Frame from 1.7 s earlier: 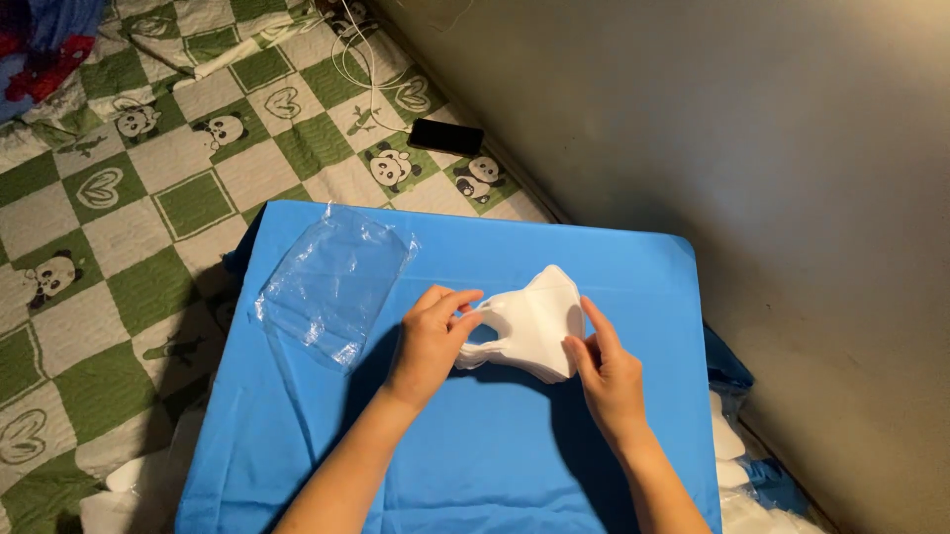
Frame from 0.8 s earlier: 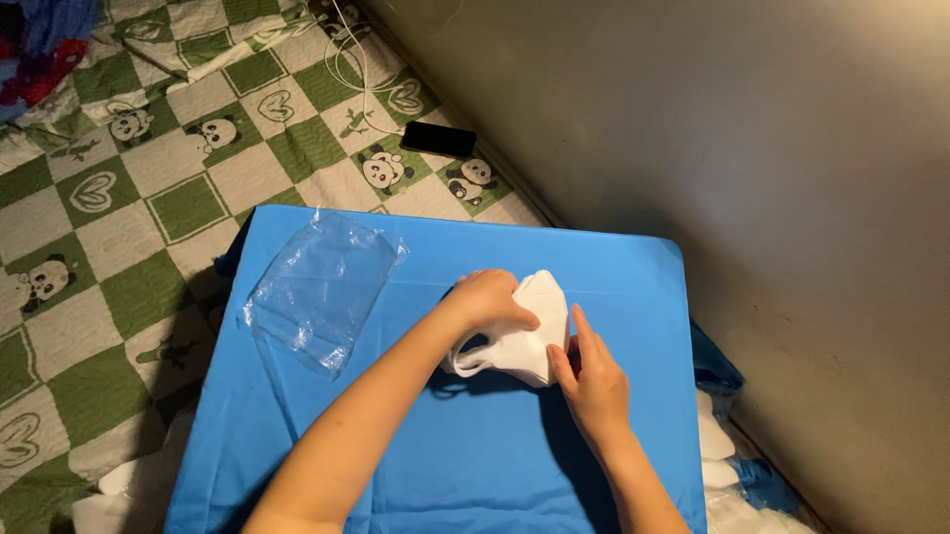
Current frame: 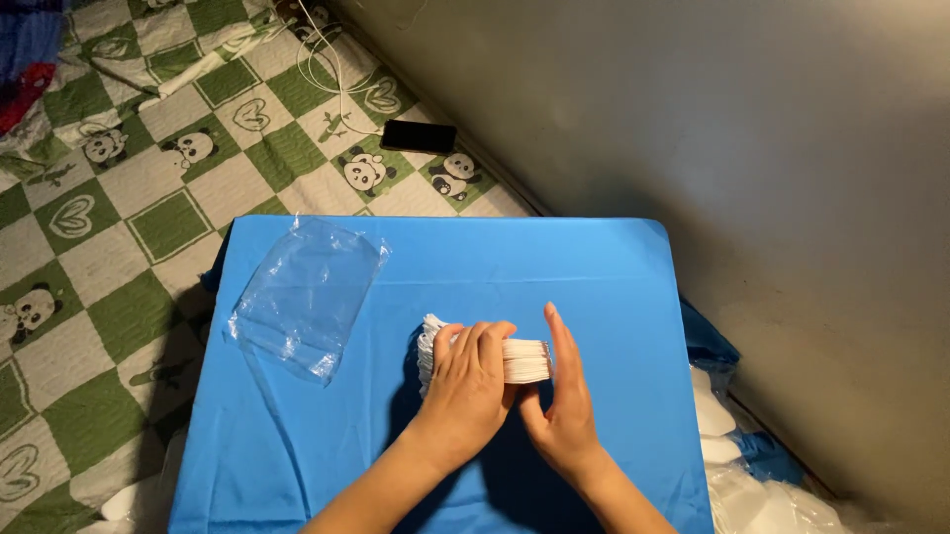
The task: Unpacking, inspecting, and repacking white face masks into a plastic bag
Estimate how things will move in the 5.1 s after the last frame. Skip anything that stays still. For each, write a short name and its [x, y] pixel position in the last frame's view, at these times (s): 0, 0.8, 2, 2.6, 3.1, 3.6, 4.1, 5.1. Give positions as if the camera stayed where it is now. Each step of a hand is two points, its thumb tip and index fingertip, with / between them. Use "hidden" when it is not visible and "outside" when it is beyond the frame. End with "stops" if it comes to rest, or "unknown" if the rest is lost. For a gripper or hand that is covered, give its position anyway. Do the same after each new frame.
stack of white face masks: [502, 359] [502, 343] [510, 406] [485, 395] [488, 390] [490, 382] [483, 375] [483, 359]
clear plastic bag: [307, 298] [307, 298] [355, 282] [480, 288] [505, 287] [506, 288] [492, 284] [479, 283]
left hand: [512, 374]/[510, 324] [509, 376]/[500, 310] [305, 306]/[330, 275] [449, 327]/[452, 314] [472, 341]/[478, 328] [461, 348]/[455, 321] [462, 360]/[454, 321] [451, 361]/[455, 329]
right hand: [523, 390]/[545, 319] [536, 380]/[535, 320] [547, 421]/[557, 363] [520, 407]/[527, 346] [525, 392]/[519, 354] [525, 378]/[524, 336] [508, 393]/[520, 332] [518, 358]/[504, 322]

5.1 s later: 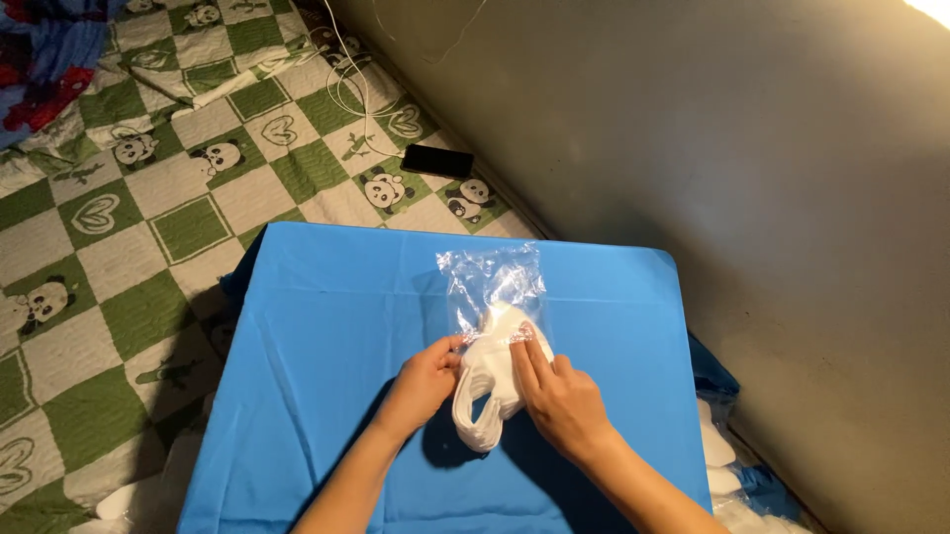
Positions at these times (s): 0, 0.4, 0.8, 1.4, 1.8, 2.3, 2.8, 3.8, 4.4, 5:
stack of white face masks: [497, 371] [502, 356] [494, 319] [489, 306] [499, 317] [504, 317] stops
clear plastic bag: [494, 298] [494, 301] [485, 307] [485, 312] [494, 321] [498, 323] [503, 323] [504, 328] [507, 315] [504, 315]
left hand: [463, 373]/[468, 341] [463, 377]/[455, 326] [463, 392]/[439, 322] [466, 400]/[456, 327] [460, 404]/[448, 326] [472, 364]/[491, 320] [481, 371]/[484, 320] [470, 357]/[480, 329] [484, 410]/[477, 354] [473, 352]/[444, 297]
right hand: [531, 372]/[520, 336] [529, 359]/[490, 330] [509, 331]/[467, 298] [499, 335]/[460, 285] [508, 367]/[504, 318] [518, 376]/[508, 335] [531, 399]/[513, 366] [535, 431]/[526, 388] [554, 381]/[552, 373] [546, 353]/[554, 357]

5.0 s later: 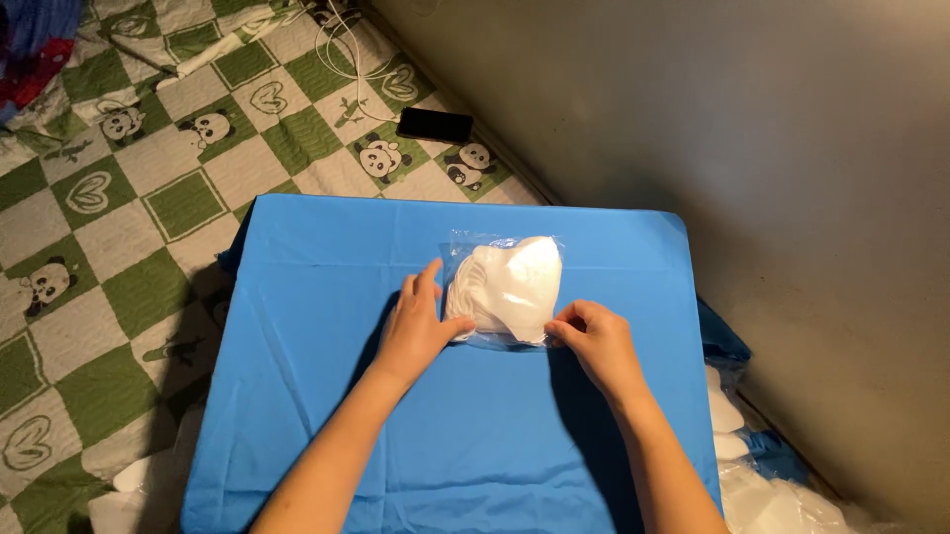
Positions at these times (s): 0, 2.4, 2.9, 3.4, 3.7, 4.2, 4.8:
clear plastic bag: hidden [710, 382] [797, 364] [592, 327] [568, 311] [339, 276] [331, 271]
bundle of white face masks: hidden [709, 387] [798, 369] [584, 330] [550, 322] [629, 286] [634, 275]
right hand: [547, 328]/[555, 331] [717, 404]/[734, 405] [796, 403]/[909, 402] [599, 357]/[693, 282] [559, 353]/[612, 274] [640, 292]/[660, 260] [657, 276]/[688, 254]

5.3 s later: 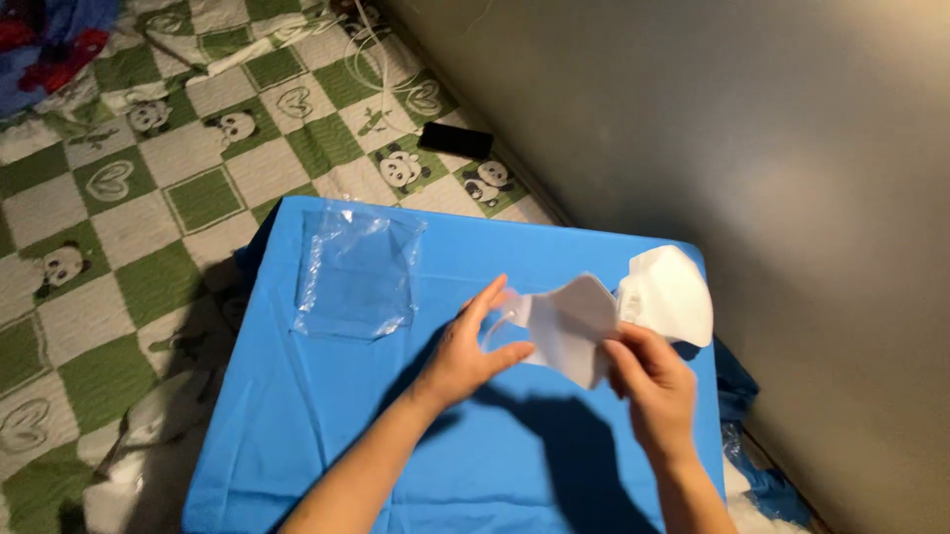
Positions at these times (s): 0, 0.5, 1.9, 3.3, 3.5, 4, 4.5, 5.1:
white face mask: [567, 329] [531, 326] [537, 322] [537, 322] hidden hidden hidden hidden
white face mask: hidden hidden hidden [597, 328] [551, 326] [541, 322] stops
left hand: [521, 347]/[502, 286] [476, 310]/[480, 306] [480, 317]/[480, 302] [517, 360]/[495, 277] [500, 335]/[502, 298] [486, 321]/[492, 307] [483, 315]/[489, 304] [483, 319]/[479, 305]
right hand: [614, 349]/[611, 326] [571, 341]/[556, 320] [673, 319]/[720, 290] [632, 355]/[633, 329] [589, 349]/[596, 313] [576, 336]/[574, 306] [574, 333]/[572, 309] [574, 336]/[562, 318]

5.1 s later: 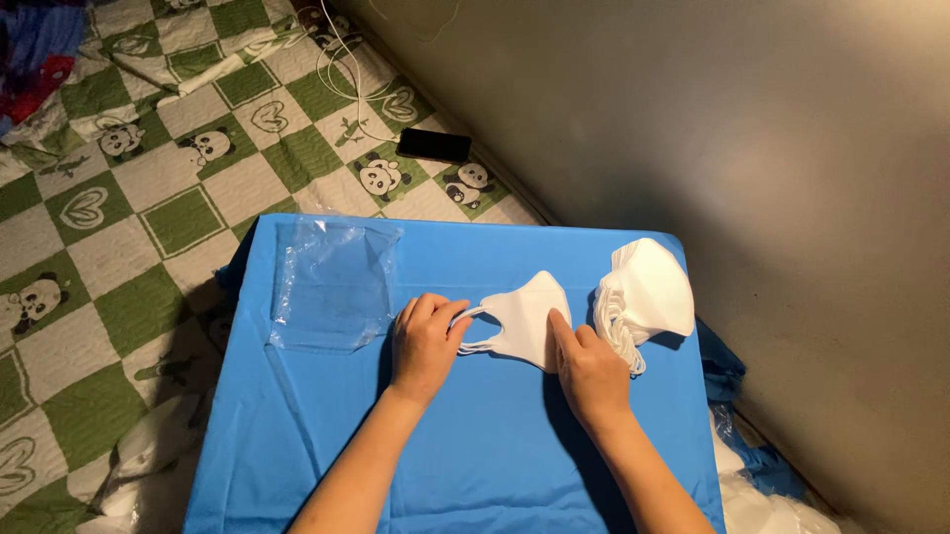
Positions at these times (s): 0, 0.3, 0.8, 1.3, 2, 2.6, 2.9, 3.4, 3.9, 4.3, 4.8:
white face mask: hidden hidden hidden [657, 288] [598, 313] [528, 319] [530, 318] [532, 321] [532, 321] [532, 321] hidden
white face mask: hidden hidden hidden hidden hidden hidden hidden hidden hidden [652, 286] [533, 318]
left hand: [471, 321]/[466, 308] [479, 326]/[467, 304] [478, 319]/[464, 299] [476, 317]/[464, 299] [489, 333]/[489, 297] [472, 313]/[480, 300] [477, 321]/[478, 303] [478, 324]/[470, 303] [481, 322]/[468, 299] [479, 320]/[470, 297] [492, 345]/[488, 299]
right hand: [562, 332]/[550, 315] [625, 308]/[641, 298] [654, 307]/[691, 291] [687, 298]/[694, 295] [643, 314]/[640, 307] [567, 326]/[557, 300] [567, 328]/[545, 312] [586, 326]/[577, 298] [651, 311]/[695, 291] [678, 303]/[685, 297] [569, 347]/[578, 305]

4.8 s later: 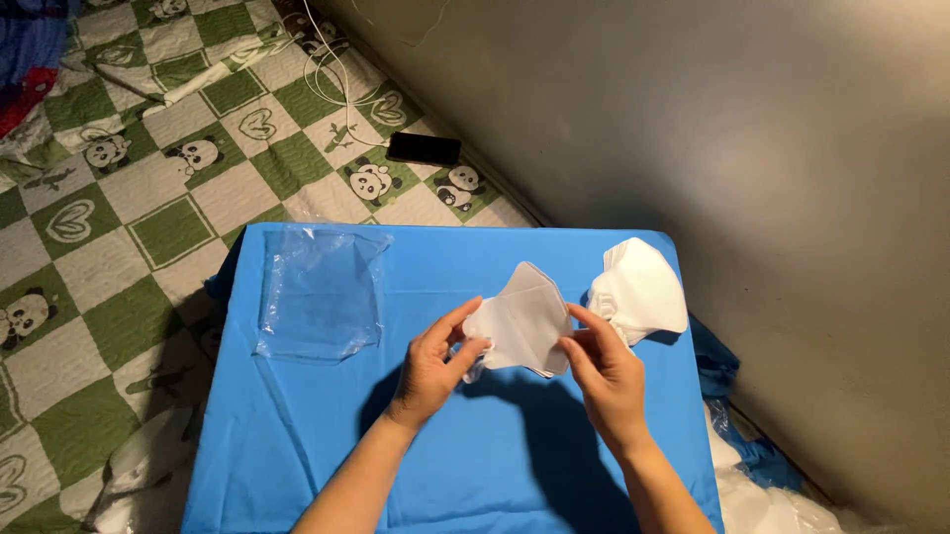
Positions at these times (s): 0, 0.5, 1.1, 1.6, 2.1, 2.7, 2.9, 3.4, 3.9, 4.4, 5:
white face mask: hidden hidden hidden hidden hidden [637, 286] [586, 300] [519, 317] stops
left hand: [483, 348]/[479, 302] [469, 325]/[475, 312] [467, 320]/[470, 304] [462, 324]/[467, 314] [470, 328]/[466, 306] [474, 325]/[464, 296] [485, 340]/[469, 292] [465, 321]/[469, 298] [467, 327]/[470, 309] [468, 324]/[463, 303] [460, 316]/[454, 296]
right hand: [560, 348]/[568, 306] [559, 341]/[561, 304] [557, 335]/[555, 308] [561, 336]/[550, 310] [648, 317]/[694, 286] [663, 305]/[668, 303] [633, 333]/[625, 317] [555, 346]/[565, 303] [550, 340]/[546, 313] [565, 341]/[561, 307] [644, 314]/[683, 294]

